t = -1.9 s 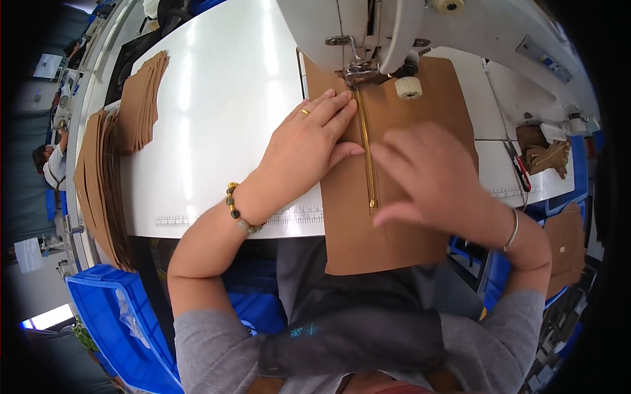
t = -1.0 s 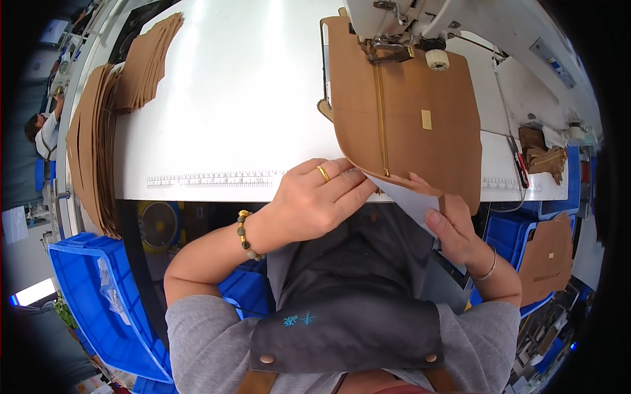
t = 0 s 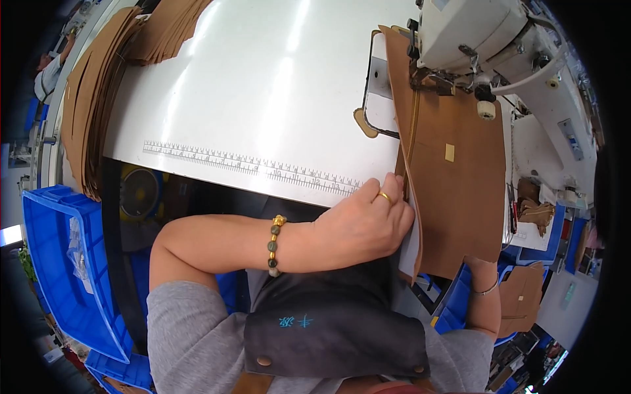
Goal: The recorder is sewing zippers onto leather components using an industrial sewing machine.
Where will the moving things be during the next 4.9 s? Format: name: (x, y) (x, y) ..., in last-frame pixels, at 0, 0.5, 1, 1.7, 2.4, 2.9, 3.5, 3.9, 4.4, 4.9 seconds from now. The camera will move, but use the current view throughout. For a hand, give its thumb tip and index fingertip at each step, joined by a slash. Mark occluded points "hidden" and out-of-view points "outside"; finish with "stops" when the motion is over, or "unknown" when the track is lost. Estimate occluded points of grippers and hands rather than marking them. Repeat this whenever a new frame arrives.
large brown leather panel with gold zipper: (446, 163) (446, 158) (442, 165) (419, 163) (416, 162) (420, 162) (422, 142) (424, 131) (427, 134) (427, 125)
left hand: (388, 219)/(385, 204) (384, 219)/(383, 206) (368, 228)/(386, 205) (339, 226)/(356, 214) (369, 205)/(388, 144) (375, 210)/(398, 145) (386, 170)/(400, 108) (389, 152)/(402, 94) (382, 171)/(400, 118) (385, 162)/(403, 109)
right hand: (462, 206)/(457, 192) (474, 154)/(472, 140) (503, 171)/(502, 149) (394, 237)/(392, 202) (395, 201)/(412, 150) (396, 210)/(411, 149) (401, 171)/(413, 117) (405, 150)/(415, 102) (405, 169)/(413, 129) (403, 160)/(413, 122)

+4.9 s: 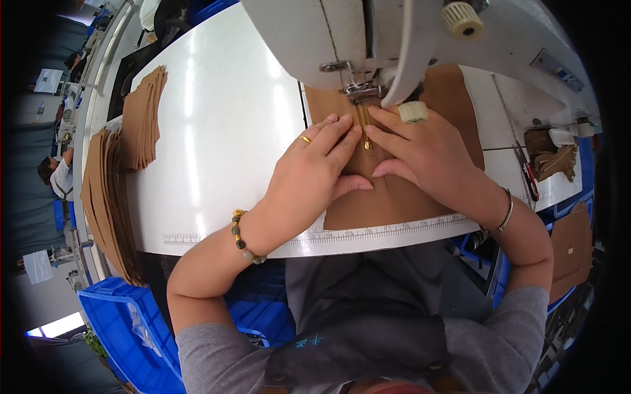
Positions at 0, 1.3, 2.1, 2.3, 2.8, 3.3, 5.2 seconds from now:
large brown leather panel with gold zipper: (391, 130) (382, 109) (381, 106) (381, 109) (379, 114) (376, 119) (389, 113)
left hand: (362, 187)/(357, 127) (360, 153)/(354, 114) (363, 171)/(359, 122) (363, 173)/(359, 121) (362, 168)/(356, 120) (361, 156)/(355, 109) (369, 157)/(359, 112)
right hand: (380, 177)/(374, 134) (381, 148)/(371, 114) (385, 143)/(380, 112) (401, 124)/(388, 106) (378, 166)/(371, 120) (378, 154)/(373, 109) unknown

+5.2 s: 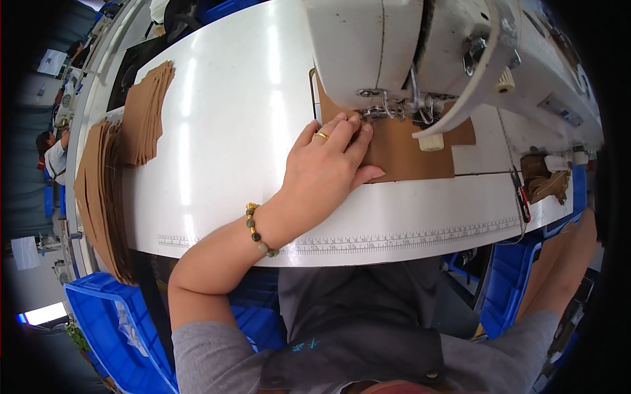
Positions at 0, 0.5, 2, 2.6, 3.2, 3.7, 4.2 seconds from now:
large brown leather panel with gold zipper: (396, 132) (396, 130) (408, 163) (415, 163) (419, 163) (405, 161) (407, 164)
left hand: (374, 173)/(368, 129) (375, 172)/(367, 130) (382, 245)/(378, 224) (366, 245)/(375, 223) (377, 247)/(382, 228) (386, 257)/(375, 236) (371, 201)/(362, 141)

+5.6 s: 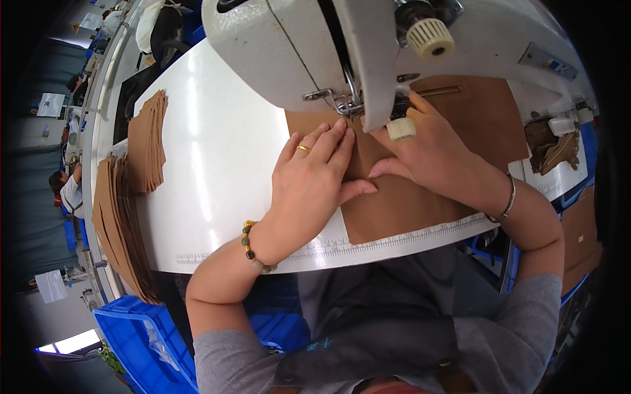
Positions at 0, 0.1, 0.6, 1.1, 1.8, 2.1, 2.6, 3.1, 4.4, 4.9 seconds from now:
large brown leather panel with gold zipper: (402, 153) (403, 152) (400, 149) (402, 148) (420, 137) (423, 138) (417, 129) (396, 210) (393, 214) (392, 227)
red and black thread snips: hidden hidden hidden hidden hidden hidden hidden hidden (370, 156) (379, 142)
left hand: (367, 189)/(347, 132) (368, 189)/(347, 129) (367, 186)/(347, 129) (368, 188)/(349, 130) (351, 160)/(350, 121) (354, 169)/(354, 128) (368, 204)/(375, 150) (348, 283)/(350, 241) (351, 227)/(323, 184) (351, 258)/(332, 219)
right hand: (373, 176)/(377, 128) (374, 175)/(378, 128) (421, 74)/(409, 69) (414, 97)/(416, 91) (296, 214)/(321, 107) (268, 199)/(283, 108) (292, 245)/(267, 208) (450, 248)/(448, 237) (389, 160)/(377, 143) (396, 142)/(390, 130)

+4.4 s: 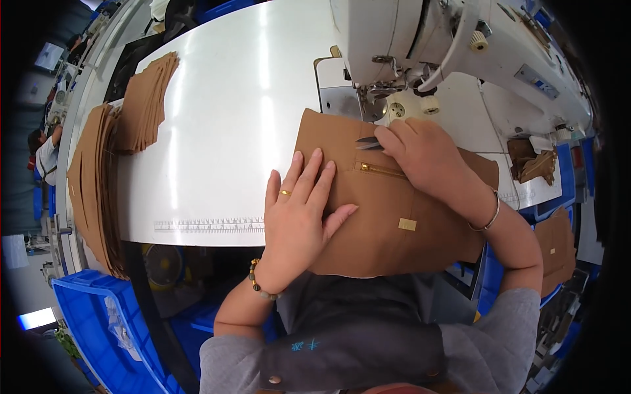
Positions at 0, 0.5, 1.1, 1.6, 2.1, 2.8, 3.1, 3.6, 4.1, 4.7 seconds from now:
large brown leather panel with gold zipper: (392, 197) (387, 212) (377, 212) (536, 196) (574, 268) (555, 262) stops
red and black thread snips: (377, 143) (384, 134) (509, 175) (513, 183) (516, 190) stops
brown zipper with gold teeth: hidden hidden hidden hidden hidden hidden (547, 193) (445, 208) (402, 199) (370, 222)
left hand: (349, 208)/(329, 162) (346, 239)/(333, 197) (336, 239)/(320, 203) (323, 240)/(290, 192) (316, 229)/(295, 190) (324, 226)/(319, 193) (370, 177)/(374, 138) (356, 112)/(344, 99) (348, 112)/(346, 110) (348, 112)/(345, 111)
right hand: (392, 149)/(385, 131) (398, 136)/(395, 124) (497, 177)/(504, 168) (536, 244)/(538, 246) (560, 226)/(566, 220) (556, 165)/(556, 154) (564, 170)/(570, 163) (428, 199)/(435, 188) (395, 148)/(419, 85) (370, 185)/(370, 140)

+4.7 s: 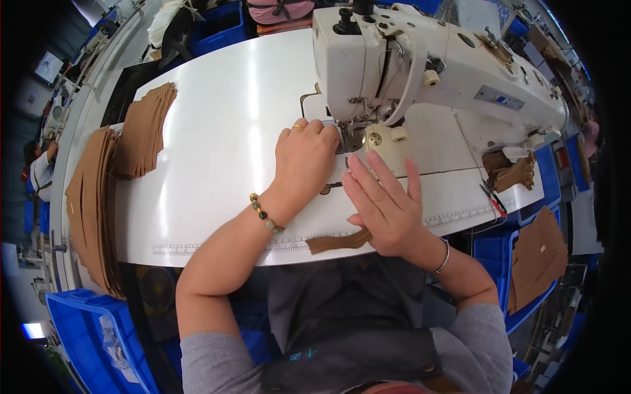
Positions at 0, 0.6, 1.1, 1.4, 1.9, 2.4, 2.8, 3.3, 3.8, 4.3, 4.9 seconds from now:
brown zipper with gold teeth: (353, 239) (358, 239) (332, 198) (332, 194) (379, 239) (407, 227) (380, 219) (377, 220) (377, 228) (365, 229) (397, 200)
small rectangular brown piece: hidden hidden hidden hidden hidden hidden hidden (145, 125) (199, 136) (299, 216) (365, 208)
left hand: (331, 143)/(329, 142) (310, 141)/(310, 142) (315, 145)/(315, 143) (315, 145)/(315, 142) (305, 139)/(308, 136) (318, 157)/(335, 134) (277, 121)/(281, 104) (135, 149)/(137, 153) (176, 158)/(184, 135) (270, 231)/(262, 214) (332, 210)/(331, 196)
right hand: (351, 207)/(349, 168) (337, 210)/(342, 156) (337, 146)/(383, 75) (334, 143)/(381, 73) (362, 208)/(365, 170) (378, 209)/(385, 195) (376, 216)/(374, 206) (369, 216)/(368, 201) (370, 213)/(371, 203) (369, 223)/(352, 208) (377, 169)/(360, 155)

